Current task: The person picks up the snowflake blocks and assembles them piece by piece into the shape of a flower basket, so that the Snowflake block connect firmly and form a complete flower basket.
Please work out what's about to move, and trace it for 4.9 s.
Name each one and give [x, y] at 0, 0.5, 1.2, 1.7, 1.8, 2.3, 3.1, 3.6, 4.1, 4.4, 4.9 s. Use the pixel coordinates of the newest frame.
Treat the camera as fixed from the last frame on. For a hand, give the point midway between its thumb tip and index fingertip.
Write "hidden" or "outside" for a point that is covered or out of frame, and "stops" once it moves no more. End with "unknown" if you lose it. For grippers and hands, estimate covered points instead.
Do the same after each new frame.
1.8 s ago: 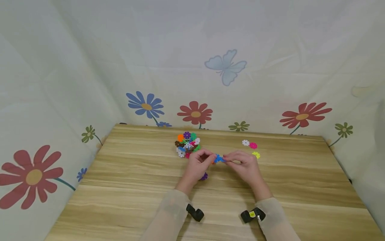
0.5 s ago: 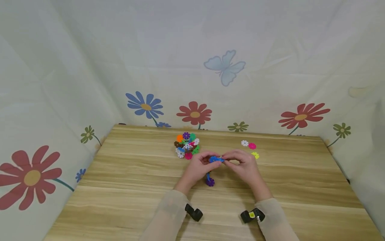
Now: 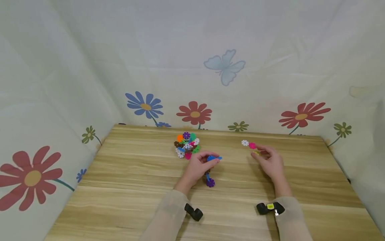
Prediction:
yellow snowflake block: [256, 153] [255, 155] [255, 158] [235, 154] [232, 154] [225, 158] [223, 160] [222, 157] [220, 160] [217, 158] [217, 158]
right hand: [249, 149] [250, 153] [249, 156] [231, 152] [228, 152] [223, 156] [220, 157] [221, 154] [219, 156] [237, 145] [246, 144]

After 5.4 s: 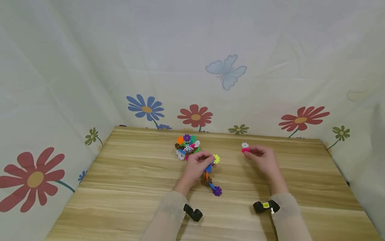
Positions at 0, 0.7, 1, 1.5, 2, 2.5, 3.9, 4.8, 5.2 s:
yellow snowflake block: [217, 159] [214, 158] [216, 159] [217, 160] [217, 161] [217, 162] [209, 159] stops
pink snowflake block: [245, 151] [228, 158] [225, 161] [223, 162] [223, 162] [223, 162] [216, 159] stops
white snowflake block: [245, 145] [245, 145] [245, 145] [245, 145] [245, 145] [245, 145] [244, 146] [231, 156] [225, 159]
right hand: [240, 151] [223, 158] [220, 160] [219, 161] [218, 163] [218, 162] [240, 145] [226, 155] [219, 159]

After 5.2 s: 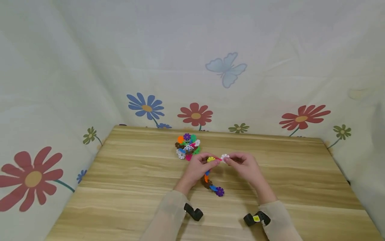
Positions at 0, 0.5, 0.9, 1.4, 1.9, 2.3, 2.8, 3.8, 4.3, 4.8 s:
curved chain of snowflake blocks: [207, 177] [208, 176] [209, 176] [212, 175] [222, 150] [226, 137] [226, 138] [230, 138] [235, 138] [234, 143]
yellow snowflake block: [211, 159] [211, 160] [212, 160] [219, 163] [233, 146] [240, 140] [240, 141] [244, 141] [250, 141] [249, 146]
pink snowflake block: [218, 159] [218, 161] [219, 162] [226, 164] [239, 150] [243, 146] [241, 147] [245, 147] [250, 146] [249, 152]
white snowflake block: [225, 158] [224, 159] [225, 158] [233, 164] [245, 152] [243, 150] [241, 152] [246, 150] [250, 150] [248, 156]
multicolored snowflake block basket body: [188, 147] [188, 147] [188, 147] [188, 147] [188, 147] [188, 147] [188, 147] [187, 147] [209, 153] [225, 161]
left hand: [214, 159] [215, 160] [215, 160] [212, 157] [212, 156] [211, 156] [207, 152] [180, 142] [202, 149] [218, 155]
right hand: [220, 158] [218, 160] [218, 157] [226, 160] [240, 151] [241, 149] [238, 150] [241, 148] [245, 148] [244, 152]

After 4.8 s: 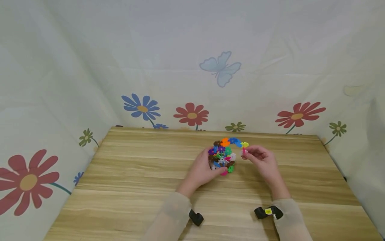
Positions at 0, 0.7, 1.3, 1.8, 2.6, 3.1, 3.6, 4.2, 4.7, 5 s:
curved chain of snowflake blocks: [230, 142] [225, 144] stops
yellow snowflake block: [245, 145] [239, 146] [237, 147] [238, 146] [236, 149] stops
pink snowflake block: [245, 151] [239, 152] [238, 153] [240, 152] [238, 155] stops
white snowflake block: [244, 155] [239, 156] [238, 156] [239, 155] [238, 158] stops
left hand: [215, 155] [204, 154] stops
right hand: [240, 151] [235, 152] [235, 153] [236, 152] [234, 155] stops

